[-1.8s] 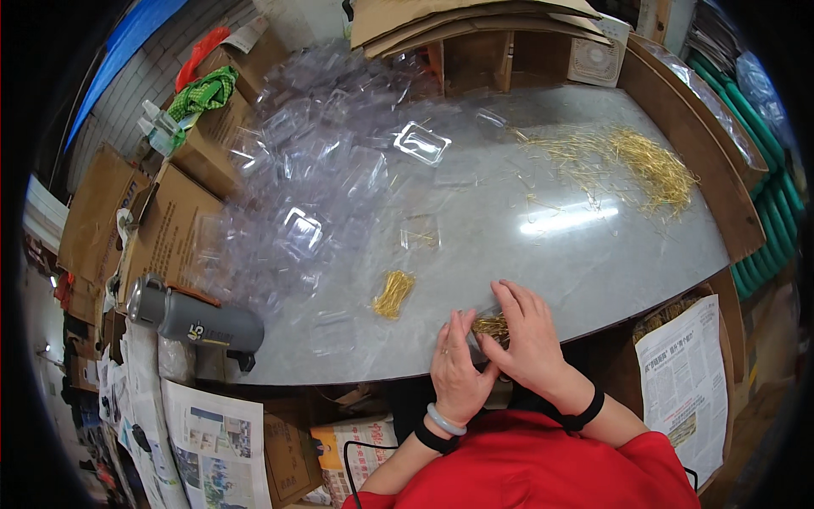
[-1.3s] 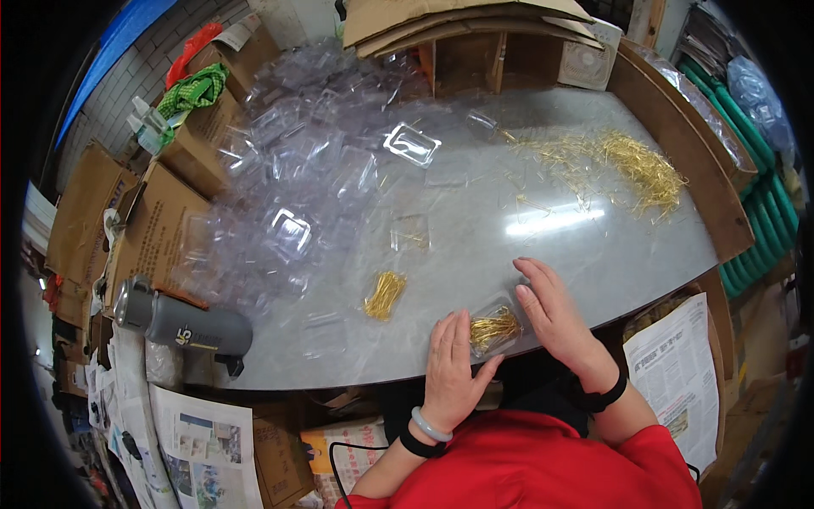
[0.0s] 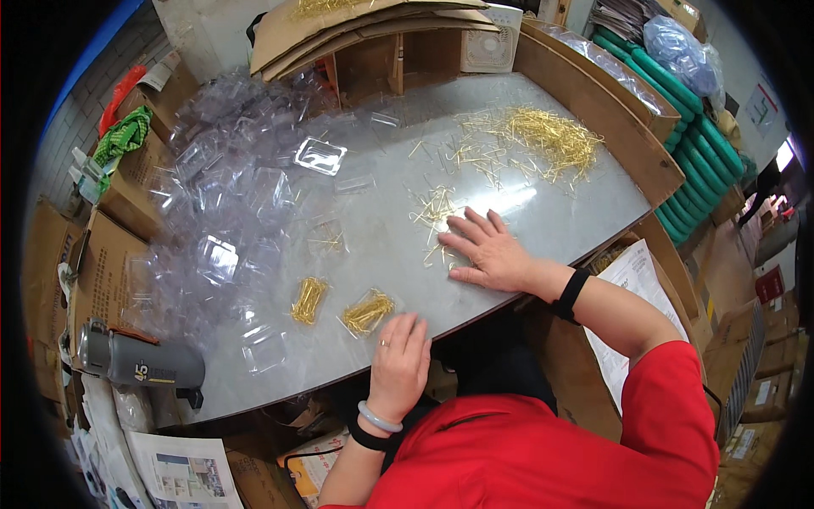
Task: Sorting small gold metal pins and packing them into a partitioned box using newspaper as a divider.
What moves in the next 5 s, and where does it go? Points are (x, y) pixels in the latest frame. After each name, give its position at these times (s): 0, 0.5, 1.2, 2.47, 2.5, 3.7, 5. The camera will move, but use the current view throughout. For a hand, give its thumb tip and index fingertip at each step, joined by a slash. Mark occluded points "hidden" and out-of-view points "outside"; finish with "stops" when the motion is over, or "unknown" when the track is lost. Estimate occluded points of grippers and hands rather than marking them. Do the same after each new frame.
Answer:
small bunch of gold pins: (444, 247) (437, 242) (439, 264) (431, 291) (431, 293) (427, 304) hidden
left hand: (426, 343)/(423, 323) (436, 339)/(426, 311) (444, 332)/(408, 287) (428, 329)/(419, 295) (427, 329)/(420, 296) (426, 331)/(417, 293) (418, 327)/(410, 289)
right hand: (453, 273)/(443, 238) (445, 291)/(439, 247) (463, 301)/(455, 274) (440, 292)/(431, 270) (440, 284)/(431, 262) (451, 291)/(431, 277) (435, 322)/(415, 285)

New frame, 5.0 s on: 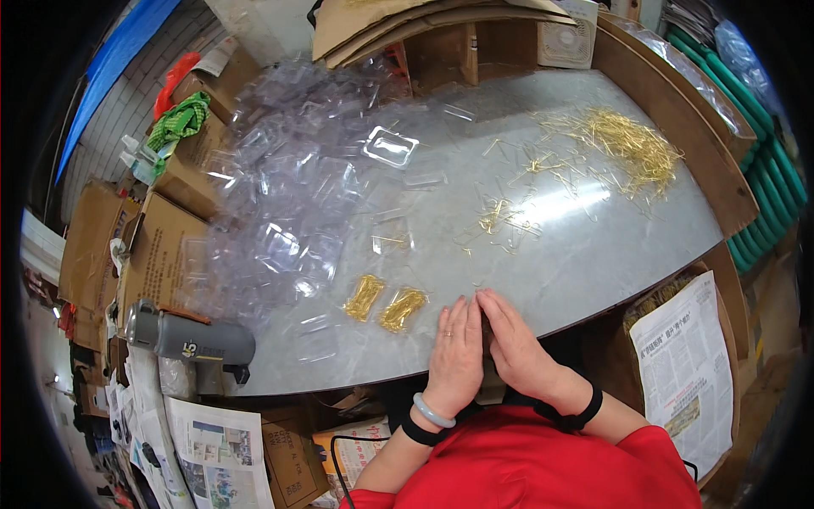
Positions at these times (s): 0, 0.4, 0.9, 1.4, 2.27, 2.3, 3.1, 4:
small bunch of gold pins: hidden (484, 326) (468, 334) (473, 332) (464, 324) (464, 323) (485, 326) (464, 326)
left hand: (477, 337)/(476, 299) (479, 340)/(463, 294) (471, 356)/(455, 317) (454, 359)/(457, 326) (469, 342)/(457, 303) (468, 341)/(456, 303) (468, 342)/(471, 316) (368, 345)/(368, 337)
right hand: (495, 336)/(481, 297) (497, 335)/(476, 306) (490, 337)/(478, 316) (498, 336)/(485, 316) (475, 339)/(472, 305) (475, 338)/(474, 302) (499, 345)/(488, 299) (493, 333)/(478, 313)

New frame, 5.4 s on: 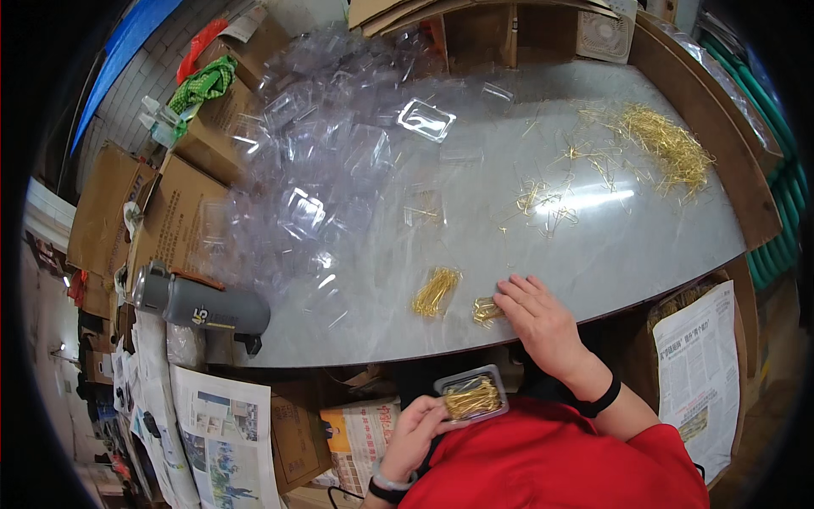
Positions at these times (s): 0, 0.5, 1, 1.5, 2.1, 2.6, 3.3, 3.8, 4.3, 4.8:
clear plastic tray of gold pins: (472, 397) (481, 369) (496, 345) (497, 310) (519, 301) (525, 302) (524, 298) (524, 298) (521, 299) (508, 308)
left hand: (436, 405)/(442, 407) (463, 373)/(472, 373) (469, 351)/(476, 352) (511, 341)/(475, 299) (512, 335)/(494, 294) (514, 331)/(505, 290) (514, 325)/(511, 292) (515, 325)/(510, 287) (516, 324)/(509, 291) (504, 352)/(483, 275)
right hand: (517, 318)/(502, 296) (508, 373)/(494, 354) (515, 353)/(503, 338) (523, 317)/(506, 294) (525, 325)/(530, 278) (526, 323)/(542, 277) (532, 339)/(535, 309) (529, 304)/(530, 267) (524, 290)/(527, 264) (502, 342)/(502, 289)

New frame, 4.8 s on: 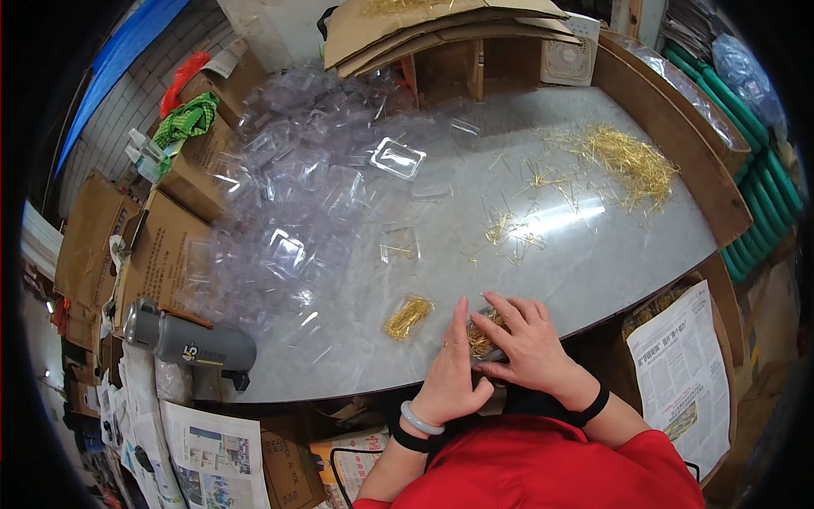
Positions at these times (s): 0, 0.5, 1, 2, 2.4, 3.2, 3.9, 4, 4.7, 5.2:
clear plastic tray of gold pins: (485, 333) (489, 332) (489, 332) (510, 317) (511, 314) (497, 314) (501, 316) (500, 319) (569, 368) (593, 396)
left hand: (484, 375)/(458, 304) (472, 373)/(443, 300) (471, 374)/(444, 301) (498, 336)/(497, 305) (501, 336)/(498, 303) (498, 330)/(497, 304) (503, 335)/(489, 301) (508, 340)/(485, 300) (464, 355)/(464, 305) (474, 350)/(464, 307)
right hand: (482, 365)/(478, 316) (482, 356)/(491, 307) (483, 359)/(487, 312) (515, 302)/(511, 282) (520, 321)/(519, 296) (523, 316)/(512, 287) (519, 300)/(521, 301) (520, 301)/(521, 306) (599, 365)/(591, 370) (617, 402)/(610, 405)

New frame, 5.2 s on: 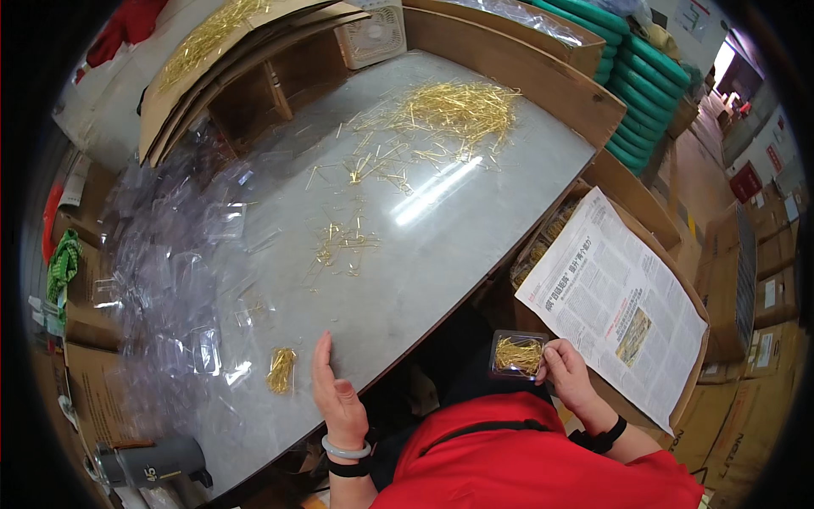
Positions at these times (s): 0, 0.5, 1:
clear plastic tray of gold pins: (518, 355) (542, 329) (556, 320)
right hand: (547, 350)/(541, 355) (569, 332)/(563, 333) (586, 319)/(578, 324)

